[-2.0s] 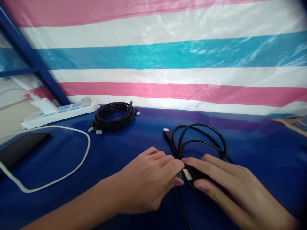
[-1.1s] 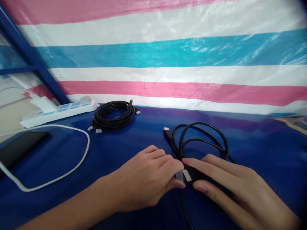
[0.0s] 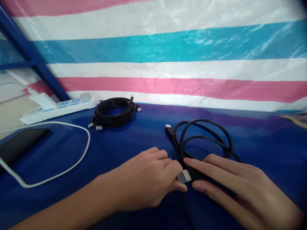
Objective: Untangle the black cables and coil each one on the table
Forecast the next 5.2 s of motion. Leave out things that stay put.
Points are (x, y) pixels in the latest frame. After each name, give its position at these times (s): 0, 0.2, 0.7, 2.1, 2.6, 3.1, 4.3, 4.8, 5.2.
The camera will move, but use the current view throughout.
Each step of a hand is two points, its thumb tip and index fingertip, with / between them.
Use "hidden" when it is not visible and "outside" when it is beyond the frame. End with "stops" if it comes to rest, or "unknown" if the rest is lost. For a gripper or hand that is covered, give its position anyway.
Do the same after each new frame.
translucent connector cap: (181, 178) (181, 179) (180, 179) (183, 183) (183, 186) (177, 172) (184, 187) (185, 188) (187, 193)
left hand: (184, 186)/(171, 182) (181, 186)/(170, 183) (182, 186)/(169, 183) (179, 181)/(169, 188) (181, 184)/(170, 188) (179, 175)/(168, 185) (188, 183)/(178, 206) (187, 185)/(178, 207) (200, 195)/(185, 214)
right hand: (200, 179)/(183, 164) (199, 183)/(181, 165) (200, 185)/(181, 166) (203, 192)/(185, 172) (206, 197)/(189, 180) (211, 187)/(191, 164) (209, 196)/(188, 176) (210, 197)/(190, 176) (208, 196)/(186, 178)

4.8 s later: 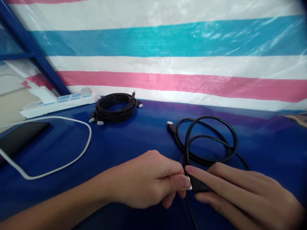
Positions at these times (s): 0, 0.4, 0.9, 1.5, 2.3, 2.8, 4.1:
loose black HDMI cable: (207, 137) (210, 137) (212, 139) (209, 139) (209, 145) (210, 145) (214, 146)
translucent connector cap: (189, 183) (190, 188) (193, 195) (190, 200) hidden hidden hidden
left hand: (191, 181)/(181, 202) (206, 190)/(189, 209) (195, 199)/(191, 207) (192, 208)/(192, 218) (199, 214)/(164, 202) (187, 193)/(169, 196) (187, 190)/(184, 197)
right hand: (213, 193)/(193, 172) (212, 191)/(190, 174) (216, 214)/(197, 179) (213, 215)/(193, 182) (197, 207)/(180, 193) (202, 209)/(186, 190) (205, 205)/(196, 217)

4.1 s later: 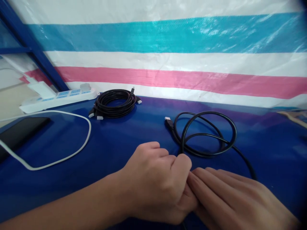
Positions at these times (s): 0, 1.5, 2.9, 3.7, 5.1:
loose black HDMI cable: (206, 135) (206, 138) (207, 140) (208, 143) (206, 144)
left hand: (181, 174)/(178, 181) (182, 169)/(176, 178) (171, 158)/(175, 159) (181, 164)/(175, 177) (180, 163)/(192, 168)
right hand: (197, 186)/(189, 198) (198, 183)/(188, 185) (190, 183)/(175, 159) (190, 184)/(188, 192) (188, 192)/(169, 168)

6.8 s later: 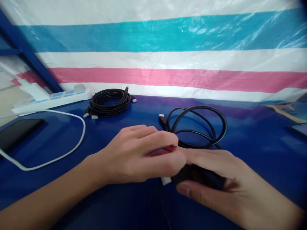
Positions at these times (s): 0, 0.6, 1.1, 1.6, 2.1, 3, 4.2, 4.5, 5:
translucent connector cap: (166, 180) (164, 183) (164, 177) (166, 186) (165, 180) hidden hidden hidden (161, 170)
left hand: (164, 153)/(174, 161) (171, 161)/(177, 164) (166, 151)/(177, 156) (170, 159)/(176, 163) (173, 157)/(178, 154) (160, 164)/(160, 173) (175, 164)/(169, 172) (165, 163)/(164, 172) (176, 158)/(176, 157)
right hand: (174, 184)/(158, 170) (175, 184)/(170, 184) (177, 182)/(158, 162) (176, 192)/(168, 187) (179, 189)/(169, 181) (176, 191)/(164, 186) (179, 191)/(177, 194) (181, 183)/(169, 176) (180, 179)/(170, 173)

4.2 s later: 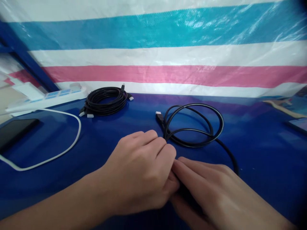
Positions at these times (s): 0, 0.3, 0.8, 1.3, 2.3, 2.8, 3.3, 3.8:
loose black HDMI cable: (193, 130) (193, 129) (192, 129) (189, 128) stops
translucent connector cap: hidden hidden (156, 166) (157, 168) (155, 171) (154, 172) (154, 174) hidden
left hand: (169, 159)/(164, 167) (159, 158)/(157, 168) (169, 153)/(170, 152) (164, 141)/(179, 133) (158, 145)/(175, 138) (153, 144)/(171, 144) (154, 147)/(170, 145) (160, 159)/(167, 155)
right hand: (174, 187)/(172, 190) (176, 178)/(164, 171) (174, 174)/(164, 169) (175, 171)/(157, 137) (173, 173)/(158, 136) (171, 174)/(148, 141) (170, 175)/(147, 147) (174, 170)/(154, 156)

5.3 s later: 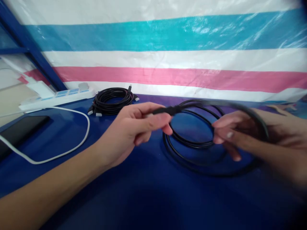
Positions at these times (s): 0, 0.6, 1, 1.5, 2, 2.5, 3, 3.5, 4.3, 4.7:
loose black HDMI cable: (211, 137) (205, 127) (208, 123) (194, 132) (178, 126) (177, 122) (170, 136) (169, 144) (173, 146) (181, 133)
translucent connector cap: hidden (179, 194) (246, 203) (242, 168) (239, 141) (230, 108) (219, 117) hidden hidden (255, 129)
left hand: (174, 118)/(174, 125) (165, 102)/(184, 133) (176, 120)/(198, 142) (192, 143)/(186, 148) (151, 99)/(132, 133) (160, 115)/(160, 133) (169, 112)/(167, 131) (149, 119)/(143, 114) (165, 138)/(173, 121) (220, 214)/(223, 187)
right hand: (222, 127)/(217, 126) (199, 193)/(182, 149) (185, 191)/(175, 179) (228, 152)/(201, 164) (199, 156)/(185, 140) (206, 121)/(192, 135) (198, 131)/(208, 161) (236, 112)/(224, 138) (213, 121)/(201, 118) (204, 132)/(202, 118)

